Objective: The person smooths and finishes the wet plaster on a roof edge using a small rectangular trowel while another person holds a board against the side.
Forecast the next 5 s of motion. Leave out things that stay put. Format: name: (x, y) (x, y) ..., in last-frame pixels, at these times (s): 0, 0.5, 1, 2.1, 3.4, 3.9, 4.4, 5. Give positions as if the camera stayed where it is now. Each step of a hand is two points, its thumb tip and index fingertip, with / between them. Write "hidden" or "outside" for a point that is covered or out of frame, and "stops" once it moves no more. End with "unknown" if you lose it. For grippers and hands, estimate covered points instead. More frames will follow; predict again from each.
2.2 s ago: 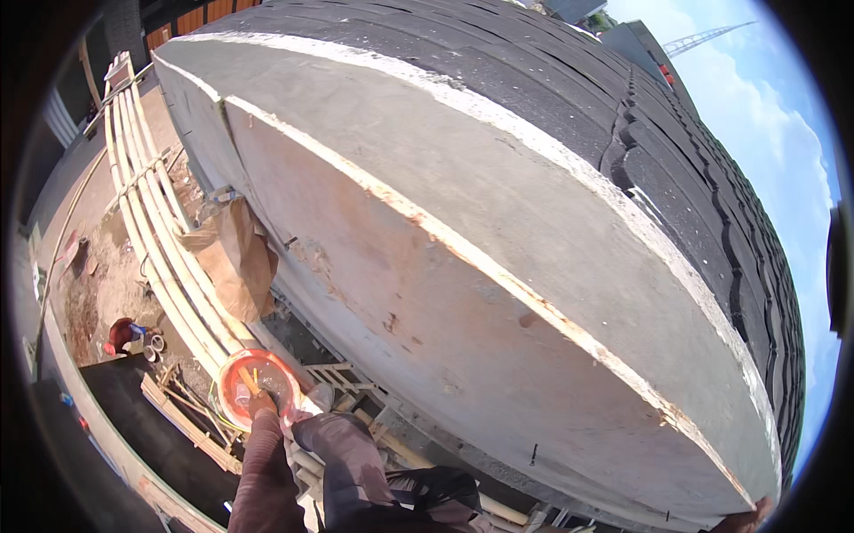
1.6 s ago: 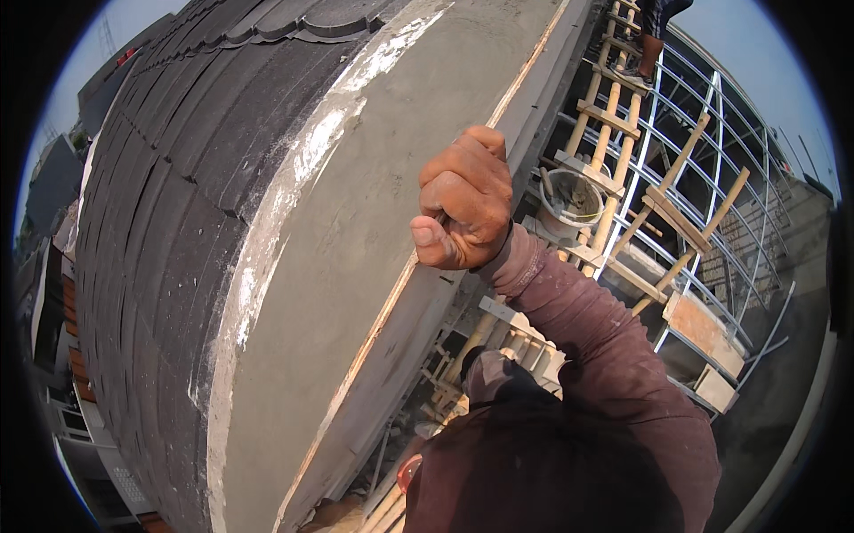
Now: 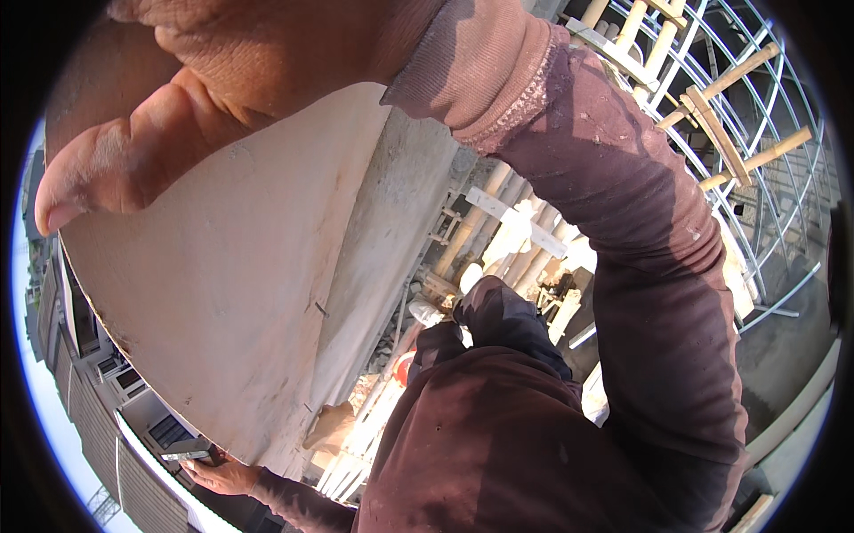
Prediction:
small rectangular trowel with wooden handle: (191, 452) (202, 450) (211, 452) (94, 104) hidden outside (134, 35) hidden
left hand: (193, 454)/(181, 454) (192, 461)/(188, 455) (200, 458)/(196, 453) (89, 115)/(83, 79) unknown
right hand: (106, 323)/(94, 199) (49, 325)/(60, 159) (57, 270)/(156, 26) (157, 106)/(196, 19) (159, 130)/(182, 68) (154, 137)/(178, 71) (168, 118)/(186, 62) (158, 134)/(174, 75)

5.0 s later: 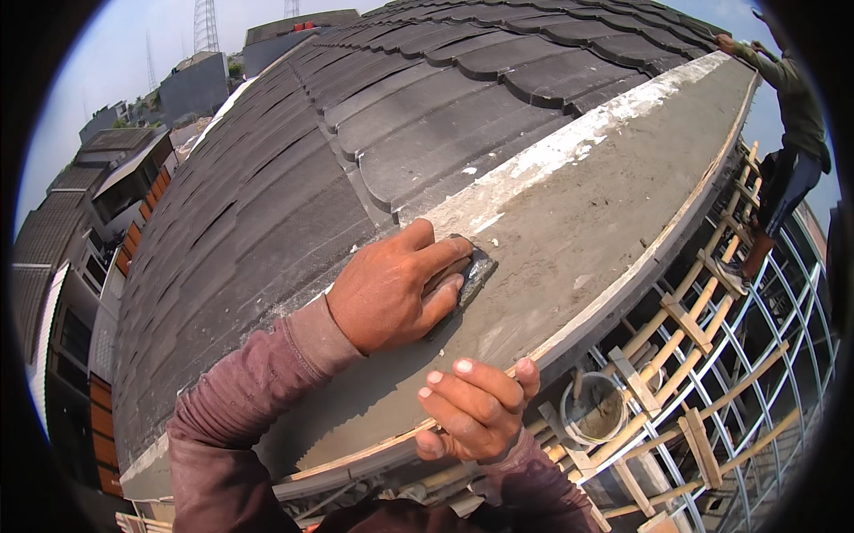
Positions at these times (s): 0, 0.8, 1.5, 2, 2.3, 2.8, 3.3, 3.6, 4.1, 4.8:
small rectangular trowel with wooden handle: (454, 282) (445, 301) (418, 287) (447, 325) (431, 289) (486, 317) (445, 367) (417, 297) (429, 350) (377, 335)
left hand: (433, 289)/(448, 253) (423, 313)/(442, 276) (403, 306)/(417, 270) (427, 339)/(446, 301) (419, 304)/(430, 268) (458, 340)/(485, 298) (426, 386)/(456, 345) (403, 314)/(418, 276) (412, 373)/(435, 331) (384, 349)/(396, 312)
right hand: (415, 428)/(421, 398) (417, 427)/(423, 397) (417, 428)/(420, 398) (497, 444)/(520, 377) (591, 345)/(611, 287) (585, 335)/(607, 289) (587, 331)/(607, 288) stops

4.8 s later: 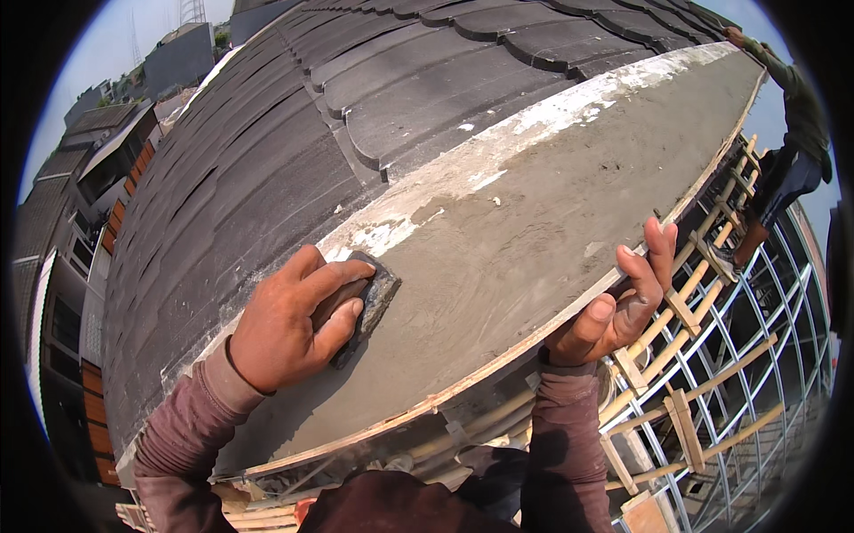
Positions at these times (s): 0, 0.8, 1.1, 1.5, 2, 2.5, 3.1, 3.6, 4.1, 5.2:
small rectangular trowel with wooden handle: (358, 306) (330, 324) (399, 355) (412, 310) (356, 339) (345, 346) (438, 292) (406, 341) (230, 377) (437, 249)
left hand: (366, 323)/(378, 280) (330, 335)/(346, 292) (384, 371)/(406, 324) (393, 325)/(412, 280) (350, 341)/(368, 296) (345, 348)/(361, 303) (417, 310)/(438, 266) (388, 360)/(411, 313) (189, 390)/(212, 336) (226, 472)/(218, 453)
right hand: (602, 300)/(617, 253) (600, 301)/(619, 254) (601, 301)/(619, 252) (600, 297)/(618, 251) (596, 296)/(616, 249) (600, 301)/(618, 254) (596, 296)/(616, 249) (604, 298)/(620, 247) (470, 335)/(433, 262) (434, 254)/(425, 210)

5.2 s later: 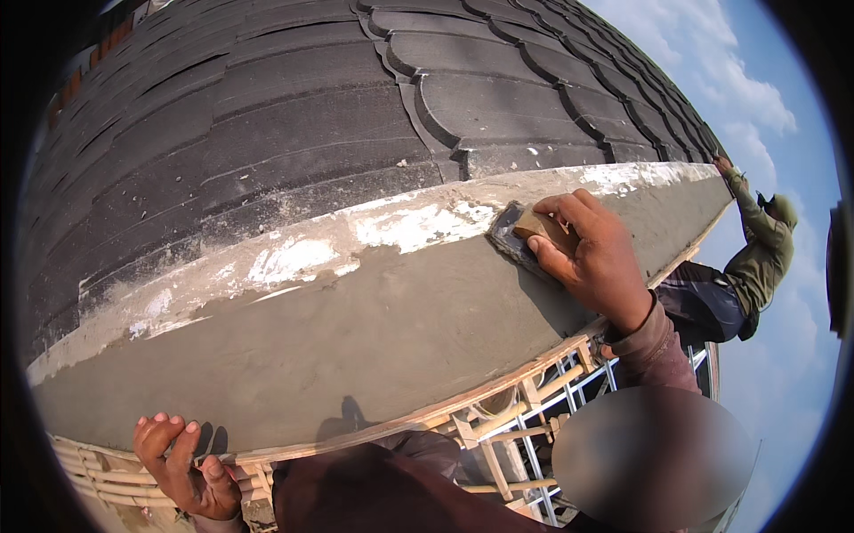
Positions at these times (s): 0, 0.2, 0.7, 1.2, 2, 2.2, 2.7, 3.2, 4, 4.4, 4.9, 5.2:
small rectangular trowel with wooden handle: (536, 243) (474, 288) (528, 277) (516, 286) (365, 388) (403, 296) (378, 345) (370, 307) (376, 289) (371, 315) (507, 257) (507, 256)
left hand: (206, 453)/(183, 421) (194, 465)/(178, 431) (189, 464)/(182, 437) (188, 465)/(184, 438) (198, 464)/(195, 440) (207, 467)/(198, 444) (214, 466)/(205, 447) (224, 477)/(214, 453) (217, 495)/(208, 468) (216, 475)/(198, 448) (216, 462)/(195, 443) (216, 469)/(198, 449)
right hand: (534, 245)/(536, 210) (500, 302)/(477, 261) (538, 297)/(513, 263) (533, 323)/(496, 289) (416, 399)/(365, 382) (430, 326)/(389, 296) (411, 369)/(355, 346) (400, 353)/(349, 321) (395, 328)/(361, 286) (398, 336)/(367, 293) (523, 261)/(521, 233) (524, 263)/(521, 234)

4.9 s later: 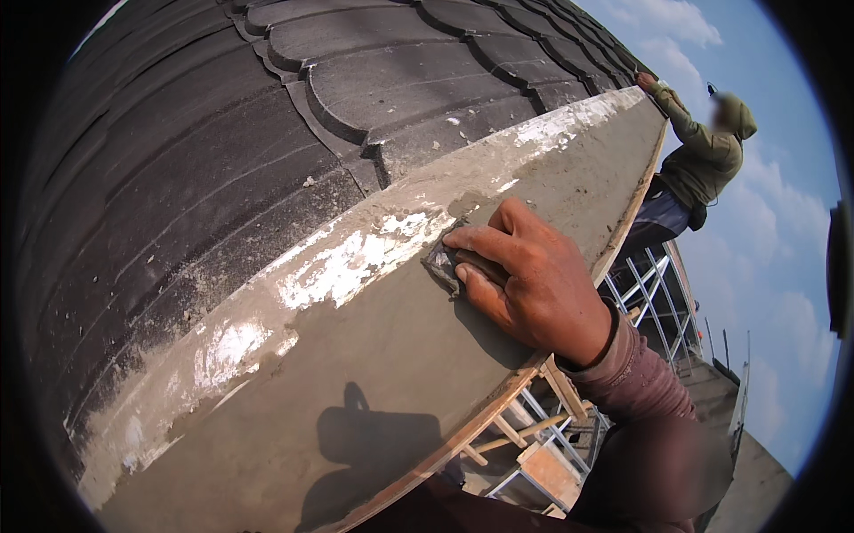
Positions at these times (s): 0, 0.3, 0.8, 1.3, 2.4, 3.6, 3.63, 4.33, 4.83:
small rectangular trowel with wooden handle: (460, 264) (459, 263) (411, 308) (558, 178) (603, 169) (561, 209) (540, 218) (513, 233) (508, 238)
left hand: outside outside outside outside outside/(228, 532) outside/(225, 531) outside/(226, 531) outside outside
right hand: (479, 265)/(469, 232) (481, 266)/(470, 234) (431, 319)/(420, 282) (543, 193)/(549, 185) (595, 155)/(599, 151) (559, 211)/(565, 195) (536, 227)/(543, 207) (519, 235)/(525, 212) (514, 233)/(510, 208)

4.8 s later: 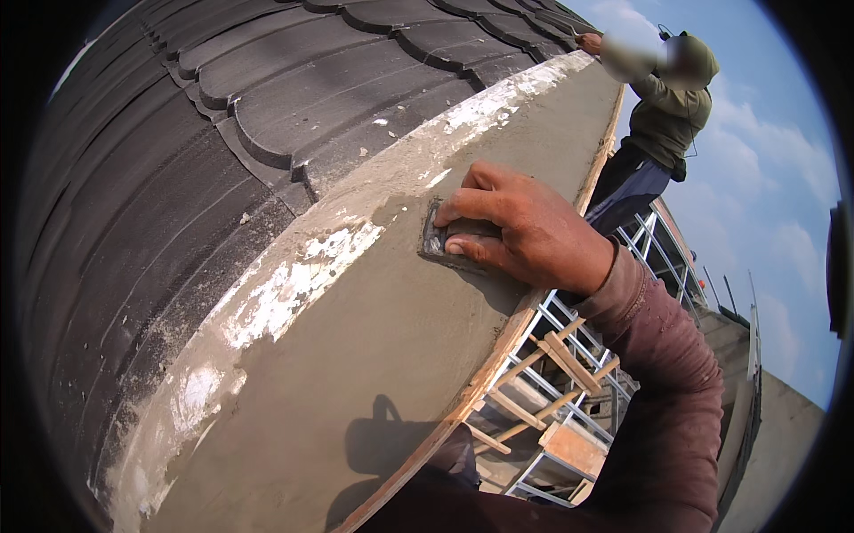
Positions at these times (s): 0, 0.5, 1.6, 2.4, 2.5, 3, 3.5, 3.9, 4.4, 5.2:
small rectangular trowel with wooden handle: (451, 237) (421, 239) (460, 234) (350, 376) (357, 341) (369, 285) (372, 285) (401, 302) (591, 185) (610, 144)
left hand: outside outside outside outside outside outside/(175, 531) (399, 350)/(266, 219) (334, 38)/outside (476, 238)/(407, 105) outside/(233, 469)
right hand: (455, 231)/(448, 204) (426, 253)/(417, 227) (470, 236)/(474, 211) (361, 364)/(354, 324) (356, 332)/(343, 278) (365, 254)/(351, 226) (384, 254)/(366, 222) (443, 237)/(409, 171) (564, 200)/(624, 191) (650, 166)/(639, 117)

